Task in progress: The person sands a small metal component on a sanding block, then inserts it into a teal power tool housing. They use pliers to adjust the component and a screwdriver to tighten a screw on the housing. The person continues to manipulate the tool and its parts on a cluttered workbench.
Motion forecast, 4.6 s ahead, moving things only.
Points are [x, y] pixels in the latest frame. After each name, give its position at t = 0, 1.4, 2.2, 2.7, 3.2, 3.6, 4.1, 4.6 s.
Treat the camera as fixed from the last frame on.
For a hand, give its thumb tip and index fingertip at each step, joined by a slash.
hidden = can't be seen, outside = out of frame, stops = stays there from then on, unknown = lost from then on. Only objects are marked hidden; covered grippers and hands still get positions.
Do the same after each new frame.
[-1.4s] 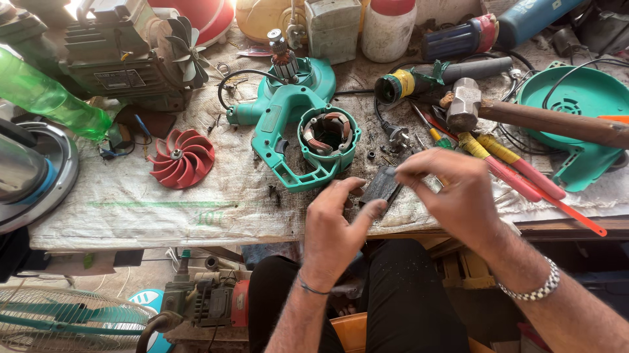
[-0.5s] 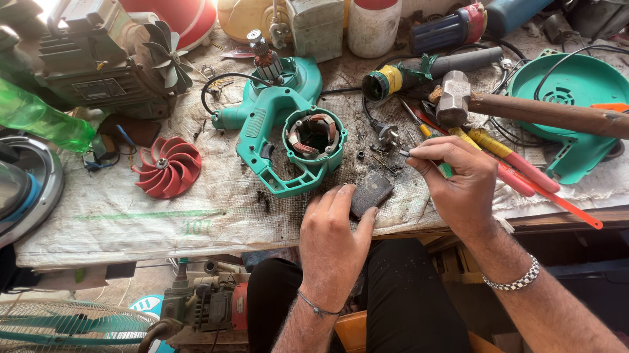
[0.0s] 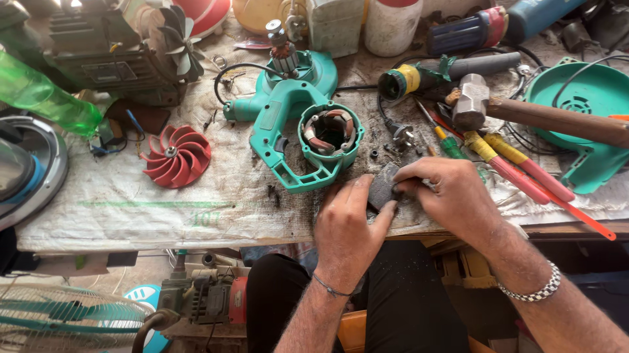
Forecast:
small carbon brush: [396, 185] [380, 191] [380, 192] [378, 190] hidden hidden hidden hidden
left hand: [391, 204]/[369, 175] [376, 191]/[370, 188] [375, 197]/[375, 186] [375, 194]/[373, 187] [385, 206]/[369, 177] [384, 206]/[368, 181] [383, 207]/[366, 181] [383, 204]/[352, 171]
right hand: [405, 188]/[398, 176] [391, 194]/[387, 183] [388, 198]/[385, 192] [383, 198]/[387, 183] [406, 183]/[394, 175] [402, 188]/[389, 176] [401, 183]/[384, 175] [392, 183]/[380, 176]

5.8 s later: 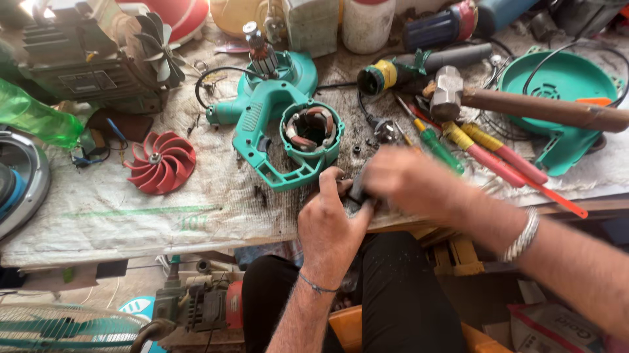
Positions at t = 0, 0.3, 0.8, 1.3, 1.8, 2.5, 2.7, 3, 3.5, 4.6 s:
small carbon brush: hidden hidden hidden hidden hidden [377, 176] [367, 184] [362, 191] [358, 183] [366, 170]
left hand: [370, 202]/[340, 173] [368, 200]/[339, 171] [370, 201]/[341, 174] [370, 201]/[340, 174] [375, 201]/[343, 175] [373, 197]/[363, 168] [370, 197]/[367, 181] [365, 199]/[361, 188] [349, 188]/[356, 183] [307, 176]/[296, 134]
right hand: [396, 184]/[382, 184] [392, 185]/[376, 186] [392, 177]/[380, 174] [390, 178]/[387, 173] [387, 190]/[391, 184] [379, 180]/[380, 162] [377, 187]/[383, 169] [377, 198]/[388, 175] [368, 195]/[367, 177] [369, 178]/[372, 167]

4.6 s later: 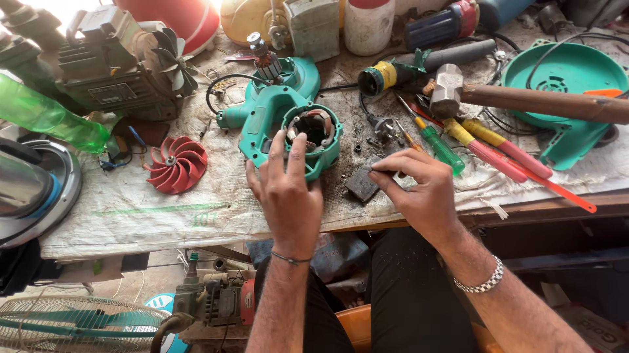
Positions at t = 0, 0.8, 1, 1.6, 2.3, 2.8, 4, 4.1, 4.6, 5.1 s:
small carbon brush: [369, 169] [383, 157] [385, 156] [348, 165] [333, 169] [335, 168] [339, 166] [338, 166] hidden hidden
teal motor housing with handle: [293, 132] [312, 142] [311, 149] [313, 153] [309, 155] [311, 155] [312, 154] [311, 155] [318, 156] [321, 153]
left hand: [313, 176]/[301, 135] [314, 169]/[288, 157] [313, 171]/[288, 162] [316, 176]/[288, 167] [310, 178]/[281, 171] [311, 179]/[283, 170] [312, 179]/[285, 170] [313, 178]/[286, 171] [334, 183]/[315, 174] [362, 194]/[349, 116]
right hand: [372, 176]/[375, 166] [387, 163]/[391, 156] [389, 163]/[394, 155] [356, 175]/[360, 163] [335, 181]/[343, 171] [344, 179]/[344, 168] [341, 168]/[348, 145] [341, 168]/[346, 144] [361, 178]/[361, 166] [372, 179]/[368, 171]

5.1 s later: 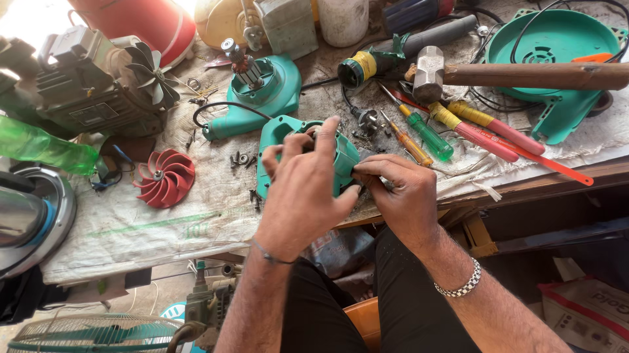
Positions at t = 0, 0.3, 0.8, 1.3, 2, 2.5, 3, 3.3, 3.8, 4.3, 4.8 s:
small metal brush spring: hidden hidden hidden hidden hidden hidden hidden [396, 137] [418, 139] [414, 147] hidden
left hand: [354, 189]/[330, 112] [339, 187]/[328, 114] [338, 188]/[326, 118] [340, 180]/[330, 115] [343, 179]/[330, 116] [343, 182]/[332, 117] [345, 181]/[333, 116] [345, 181]/[332, 117] [346, 184]/[329, 119] [350, 186]/[340, 116] [352, 185]/[342, 117]
right hand: [362, 172]/[357, 165] [360, 176]/[357, 168] [357, 177]/[358, 166] [356, 181]/[355, 167] [361, 146]/[374, 143] [375, 143]/[380, 139] [390, 132]/[393, 123] [405, 143]/[394, 125] [425, 144]/[420, 128] [420, 159]/[416, 137] [397, 145]/[394, 128]

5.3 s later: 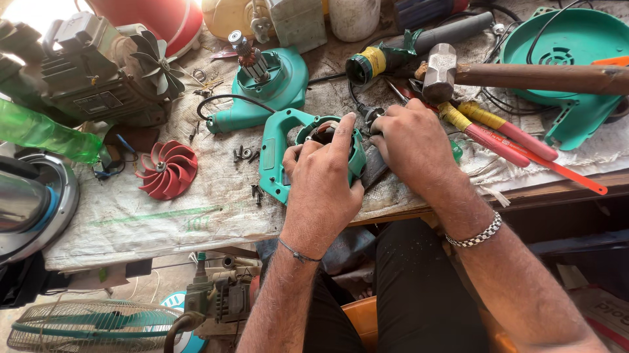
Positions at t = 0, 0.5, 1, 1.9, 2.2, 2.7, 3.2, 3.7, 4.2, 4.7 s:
small metal brush spring: hidden hidden [392, 159] [409, 199] [399, 195] [403, 193] [394, 196] [396, 201] [398, 198] [400, 196]
left hand: [352, 184]/[348, 116] [350, 185]/[347, 115] [392, 171]/[393, 140] [403, 212]/[401, 195] [395, 204]/[390, 194] [394, 196]/[388, 193] [390, 200]/[385, 187] [387, 199]/[393, 194] [381, 188]/[368, 189] [388, 185]/[384, 218]
right hand: [375, 143]/[376, 131] [386, 137]/[391, 126] [407, 166]/[402, 152] [424, 199]/[421, 183] [414, 202]/[413, 180] [421, 193]/[423, 178] [401, 195]/[405, 186] [408, 199]/[413, 190] [400, 192]/[387, 181] [408, 194]/[401, 205]

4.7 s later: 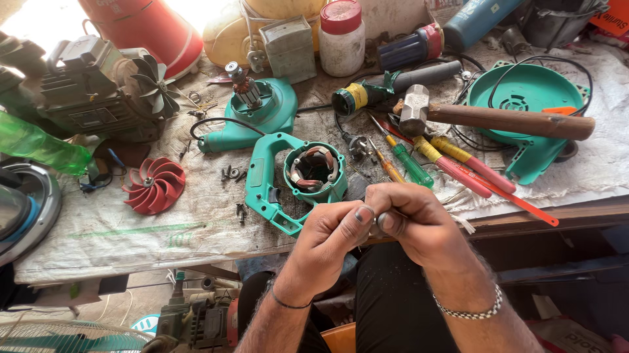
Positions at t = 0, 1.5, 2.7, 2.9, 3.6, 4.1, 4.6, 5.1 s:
small metal brush spring: [376, 220] [355, 199] hidden hidden hidden hidden hidden hidden
pliers with red and yellow handles: [444, 155] [434, 149] [374, 172] [375, 171] [376, 178] [366, 177] [366, 177] [376, 163]
left hand: [365, 210]/[361, 241] [341, 194]/[339, 223] [320, 134]/[336, 152] [329, 139]/[343, 153] [314, 145]/[325, 164] [315, 144]/[337, 163] [313, 144]/[332, 165] [348, 139]/[347, 164]
right hand: [383, 219]/[377, 228] [432, 163]/[444, 147] [388, 222]/[380, 200] [382, 222]/[379, 192] [407, 215]/[373, 186] [386, 217]/[360, 181] [371, 204]/[363, 187] [364, 187]/[366, 186]

